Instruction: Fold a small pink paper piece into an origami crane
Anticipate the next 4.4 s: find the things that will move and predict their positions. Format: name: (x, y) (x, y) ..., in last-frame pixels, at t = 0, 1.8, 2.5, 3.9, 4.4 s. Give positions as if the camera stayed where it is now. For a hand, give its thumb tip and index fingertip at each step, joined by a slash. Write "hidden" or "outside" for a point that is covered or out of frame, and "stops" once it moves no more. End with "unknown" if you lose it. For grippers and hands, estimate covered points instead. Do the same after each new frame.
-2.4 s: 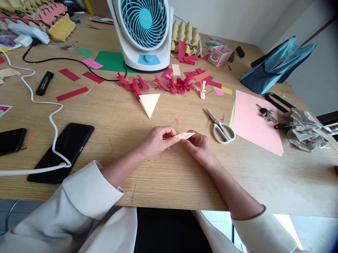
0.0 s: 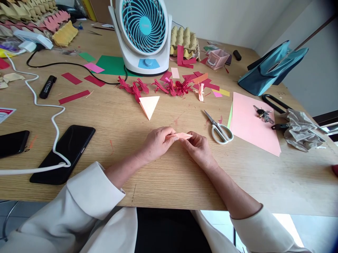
small pink folded origami paper: (182, 136) (172, 139) (171, 137) (172, 145) (172, 147)
left hand: (177, 136)/(174, 140) (171, 142)/(169, 143) (175, 138)/(172, 135) (177, 139)/(170, 141) (176, 135)/(168, 139)
right hand: (178, 140)/(185, 144) (172, 138)/(171, 139) (176, 141)/(180, 145) (169, 144)/(176, 150) (168, 146)/(176, 152)

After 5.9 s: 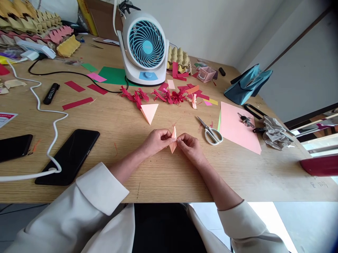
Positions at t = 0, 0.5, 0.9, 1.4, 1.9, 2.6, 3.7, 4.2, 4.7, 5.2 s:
small pink folded origami paper: (173, 140) (173, 139) (172, 137) (165, 128) (161, 124) (157, 122) (155, 120) (155, 119) (167, 133) (172, 138)
white-handled scissors: (210, 131) (210, 131) (210, 131) (210, 131) (207, 129) (180, 148) (177, 152) (177, 151) (210, 132) (215, 136)
left hand: (177, 139)/(171, 142) (177, 139)/(172, 141) (176, 136)/(171, 139) (170, 127)/(162, 131) (165, 123)/(157, 129) (161, 117)/(160, 122) (159, 114)/(157, 121) (158, 114)/(156, 121) (171, 130)/(164, 135) (177, 138)/(170, 141)
right hand: (176, 139)/(178, 143) (174, 140)/(177, 145) (173, 143)/(176, 148) (189, 137)/(190, 140) (208, 135)/(212, 135) (177, 152)/(180, 157) (172, 155)/(179, 161) (173, 155)/(179, 160) (207, 137)/(212, 140) (190, 134)/(188, 135)

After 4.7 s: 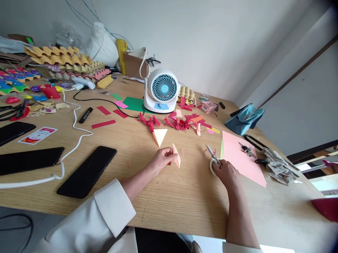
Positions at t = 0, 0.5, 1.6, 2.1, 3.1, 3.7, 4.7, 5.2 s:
small pink folded origami paper: (176, 156) (181, 162) (182, 161) (181, 164) (182, 171) (181, 176) (185, 177) (185, 177)
left hand: (180, 154)/(173, 158) (185, 162)/(179, 164) (184, 160)/(181, 163) (184, 162)/(182, 161) (181, 167)/(180, 167) (179, 174)/(179, 177) (182, 177)/(180, 179) (181, 176)/(180, 179)
right hand: (212, 163)/(216, 167) (196, 159)/(194, 160) (184, 163)/(186, 168) (182, 165)/(185, 171) (184, 176)/(182, 172) (183, 179)/(182, 181) (190, 180)/(190, 183) (187, 179)/(190, 183)

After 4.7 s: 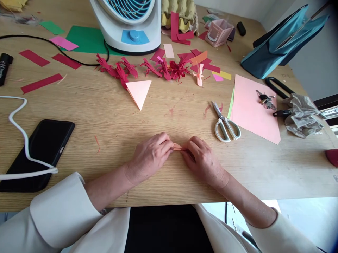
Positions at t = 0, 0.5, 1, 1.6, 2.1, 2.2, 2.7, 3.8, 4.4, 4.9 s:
right hand: (184, 150)/(184, 153) (180, 149)/(184, 153) (181, 147)/(184, 152) (187, 150)/(184, 152) (186, 158)/(177, 150) (186, 157)/(177, 149) (191, 160)/(179, 151) (192, 160)/(181, 150) (192, 159)/(181, 151) (192, 153)/(184, 147)

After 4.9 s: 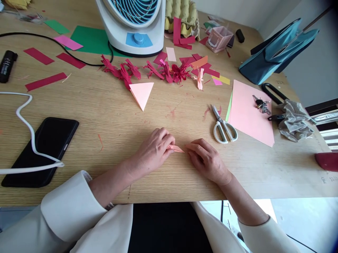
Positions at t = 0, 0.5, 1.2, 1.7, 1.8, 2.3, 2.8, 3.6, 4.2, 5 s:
small pink folded origami paper: (176, 149) (172, 149) (171, 135) (168, 145) (168, 147) (170, 149) (169, 150) (166, 148) stops
left hand: (173, 147)/(172, 147) (172, 150)/(174, 144) (171, 136)/(166, 141) (171, 142)/(169, 141) (170, 143)/(170, 144) (168, 144)/(169, 149) (166, 152)/(167, 152) (162, 148)/(162, 151) (161, 147)/(159, 150) (158, 144)/(157, 148)
right hand: (192, 153)/(184, 148) (174, 150)/(175, 152) (175, 137)/(176, 139) (174, 148)/(170, 148) (174, 150)/(171, 150) (172, 153)/(169, 152) (175, 149)/(172, 152) (169, 150)/(171, 152) (169, 148)/(172, 152) (169, 147)/(169, 148)

